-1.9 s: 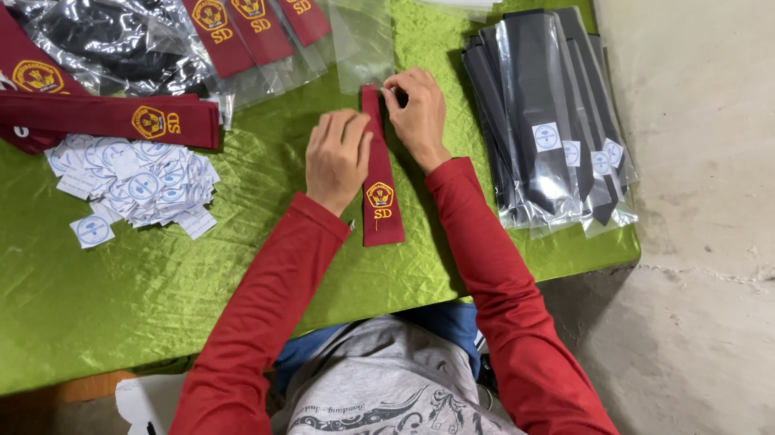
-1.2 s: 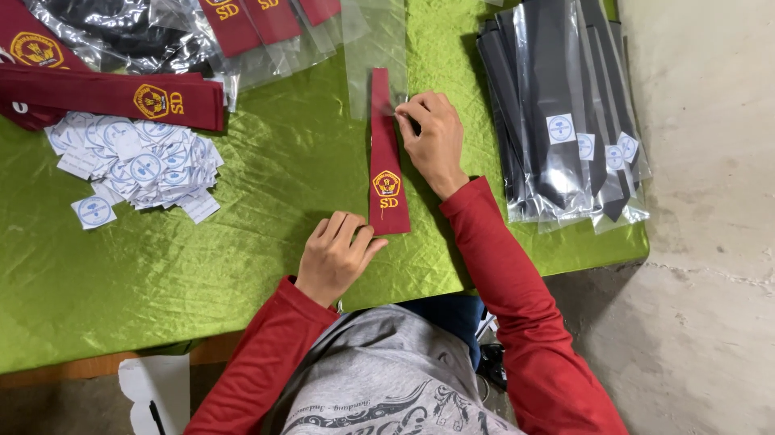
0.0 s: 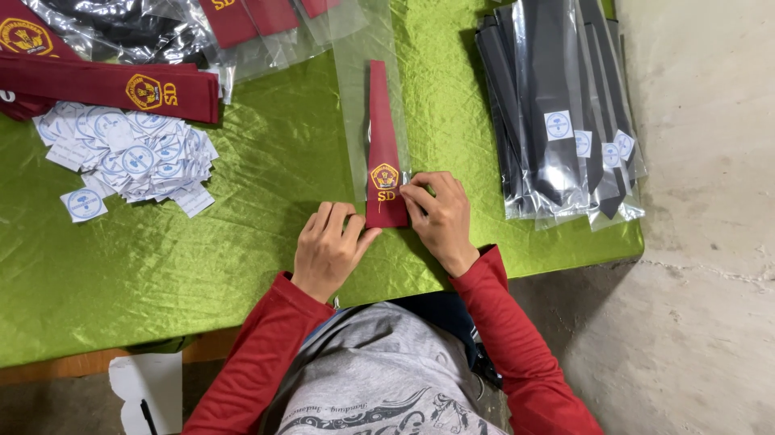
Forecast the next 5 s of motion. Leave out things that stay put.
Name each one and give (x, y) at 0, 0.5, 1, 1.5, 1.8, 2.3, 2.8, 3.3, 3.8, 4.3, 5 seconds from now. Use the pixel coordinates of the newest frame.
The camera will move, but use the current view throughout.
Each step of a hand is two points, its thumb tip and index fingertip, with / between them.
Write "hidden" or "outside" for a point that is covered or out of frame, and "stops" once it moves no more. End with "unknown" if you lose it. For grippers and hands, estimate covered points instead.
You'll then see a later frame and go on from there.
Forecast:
maroon SD school tie: (384, 147) (384, 147) (388, 139) (385, 124) (385, 127) (384, 135) (384, 137) (385, 137) (392, 140) stops
clear plastic sleeve: (371, 100) (370, 118) (374, 120) (373, 117) (374, 121) (376, 128) (376, 130) (376, 132) (385, 139) (381, 130) (381, 132)
left hand: (378, 226)/(358, 225) (380, 222)/(381, 191) (393, 214)/(406, 192) (390, 204)/(393, 187) (392, 219)/(402, 198) (401, 256)/(396, 223) (401, 261)/(396, 219) (403, 257)/(397, 219) (367, 94)/(336, 64) (356, 93)/(339, 63) (368, 107)/(349, 66)
right hand: (404, 192)/(404, 193) (405, 217)/(403, 218) (406, 216)/(405, 220) (412, 219)/(407, 218) (408, 224)/(407, 222) (395, 225)/(379, 204) (376, 152)/(365, 116) (393, 99)/(390, 67) (396, 87)/(390, 67) (395, 95)/(404, 64) (390, 98)/(396, 97)

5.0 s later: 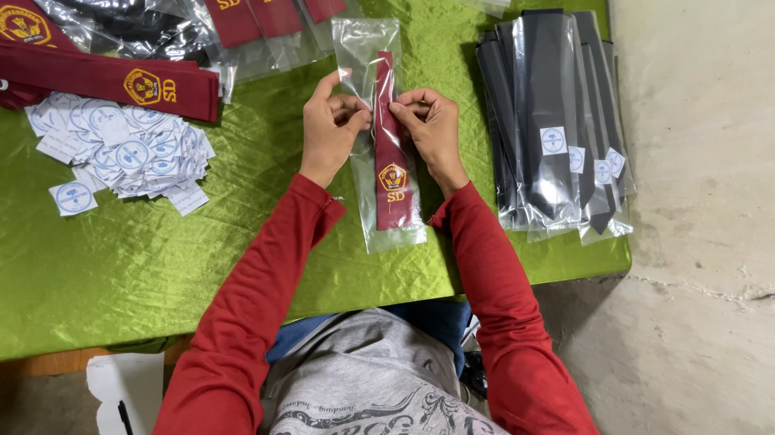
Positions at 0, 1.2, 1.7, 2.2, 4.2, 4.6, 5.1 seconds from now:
maroon SD school tie: (389, 144) (378, 141) (378, 138) (375, 135) hidden (215, 7) (215, 7)
clear plastic sleeve: (379, 138) (372, 132) (371, 128) (371, 128) hidden (226, 13) (226, 13)
left hand: (368, 112)/(351, 72) (358, 98)/(350, 75) (372, 106)/(356, 75) (377, 109)/(350, 73) (342, 89)/(360, 96) (135, 50)/(149, 51) (64, 90)/outside
right hand: (390, 105)/(396, 104) (385, 119)/(390, 127) (380, 132)/(392, 137) (382, 121)/(395, 138) unknown

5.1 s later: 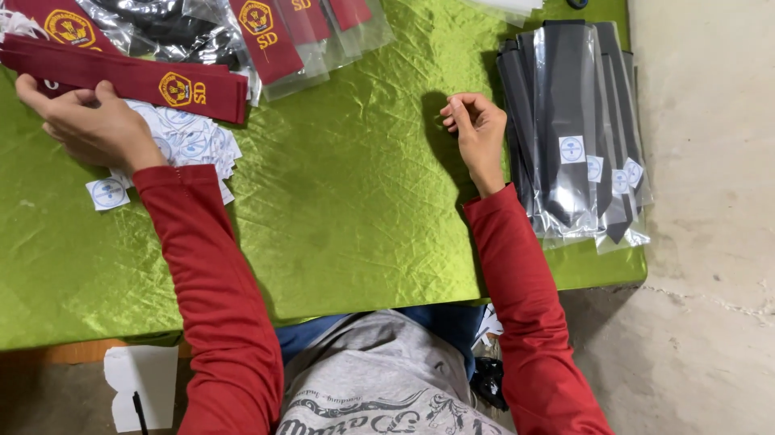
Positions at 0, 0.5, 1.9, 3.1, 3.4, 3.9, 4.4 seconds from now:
maroon SD school tie with white elastic: (136, 79) (129, 31) (400, 118) (387, 130) stops
left hand: (106, 86)/(26, 78) (122, 53)/(115, 46) (253, 68)/(251, 111) (368, 118)/(365, 113) (388, 136)/(392, 100) (367, 126)/(388, 94) (344, 129)/(348, 102)
right hand: (453, 99)/(446, 104) (441, 105)/(438, 104) (450, 107)/(454, 102) (445, 115)/(449, 96) (399, 133)/(393, 99) (436, 115)/(439, 83) (437, 122)/(444, 97)

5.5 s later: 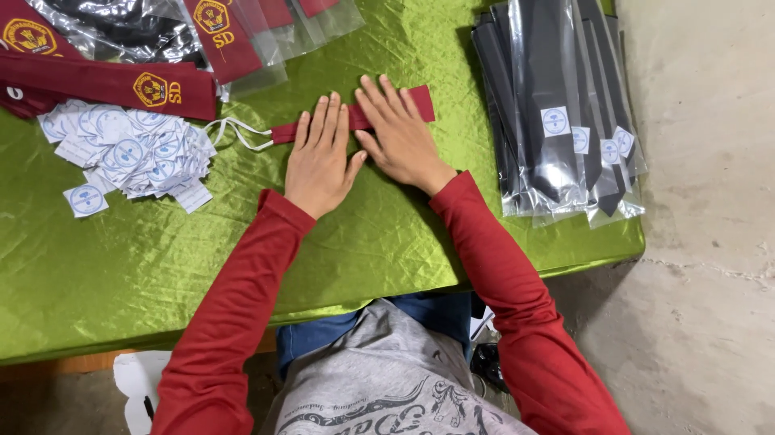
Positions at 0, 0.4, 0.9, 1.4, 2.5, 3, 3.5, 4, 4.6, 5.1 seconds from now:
maroon SD school tie with white elastic: (355, 117) (356, 117) (359, 113) (359, 114) (360, 113) (362, 111) (343, 139) (340, 180) (348, 174) (369, 160)
left hand: (358, 153)/(342, 106) (344, 140)/(332, 100) (350, 150)/(314, 104) (351, 151)/(318, 104) (282, 131)/(293, 109) (275, 118)/(287, 104) (258, 103)/(267, 93) (348, 129)/(349, 102) (359, 135)/(372, 141) (376, 147)/(365, 176)
right hand: (361, 132)/(359, 88) (393, 104)/(386, 68) (416, 91)/(423, 56) (398, 112)/(421, 74) (427, 106)/(423, 89) (421, 109)/(424, 76) (411, 141)/(413, 131) (356, 136)/(355, 108) (373, 104)/(366, 105) (391, 74)/(381, 78)

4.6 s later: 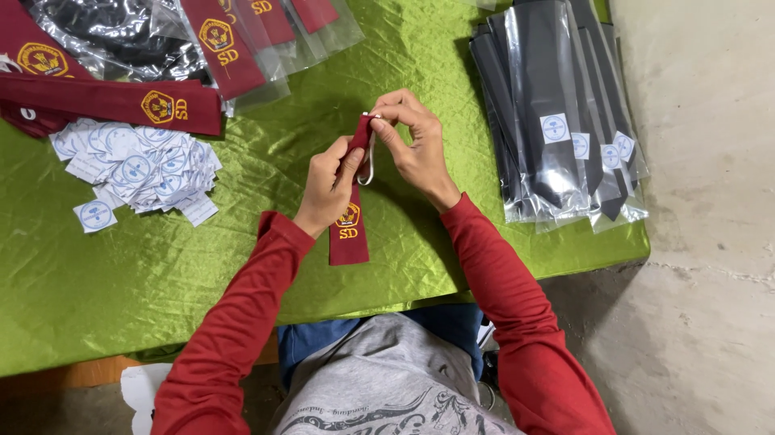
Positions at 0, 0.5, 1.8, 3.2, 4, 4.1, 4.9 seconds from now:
maroon SD school tie with white elastic: (349, 187) (369, 173) (378, 174) (364, 163) (359, 163) (360, 161) (359, 167)
left hand: (359, 149)/(371, 154) (376, 161)/(365, 189) (385, 173)/(384, 194) (370, 172)/(361, 155) (361, 110)/(351, 84) (362, 110)/(353, 82) (363, 101)/(351, 77)
right hand: (371, 119)/(364, 120) (388, 90)/(379, 94) (376, 91)/(374, 90) (381, 87)/(378, 82) (378, 101)/(369, 80) (379, 96)/(376, 73) (367, 83)/(365, 80)

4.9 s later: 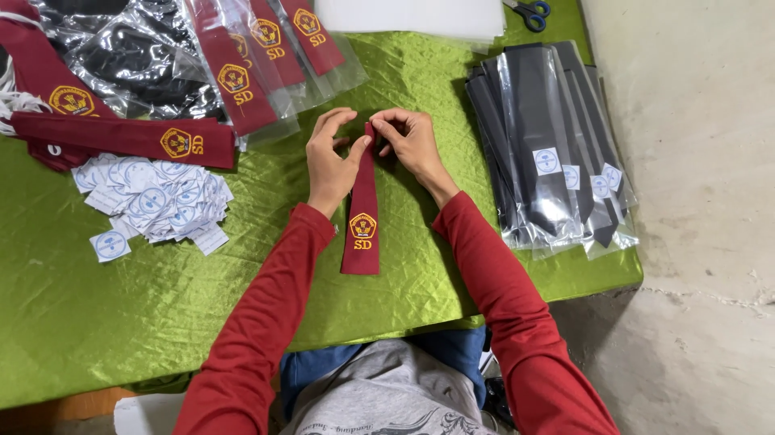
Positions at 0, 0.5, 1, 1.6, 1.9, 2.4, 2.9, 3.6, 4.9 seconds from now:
maroon SD school tie with white elastic: (363, 198) (368, 200) (363, 197) (378, 202) stops
left hand: (367, 138)/(357, 116) (376, 145)/(375, 126) (367, 187)/(363, 170) (383, 206)/(374, 179) (376, 203)/(369, 183) (372, 206)/(371, 188) (382, 277)/(391, 249) (378, 302)/(383, 284) (394, 319)/(390, 291)
right hand: (371, 121)/(370, 118) (372, 117)/(370, 117) (375, 118)/(374, 120) (375, 121)/(374, 121) (375, 129)/(374, 127) (375, 131)/(376, 128) (371, 131)/(379, 131) (378, 125)/(383, 131) (364, 266)/(358, 219)

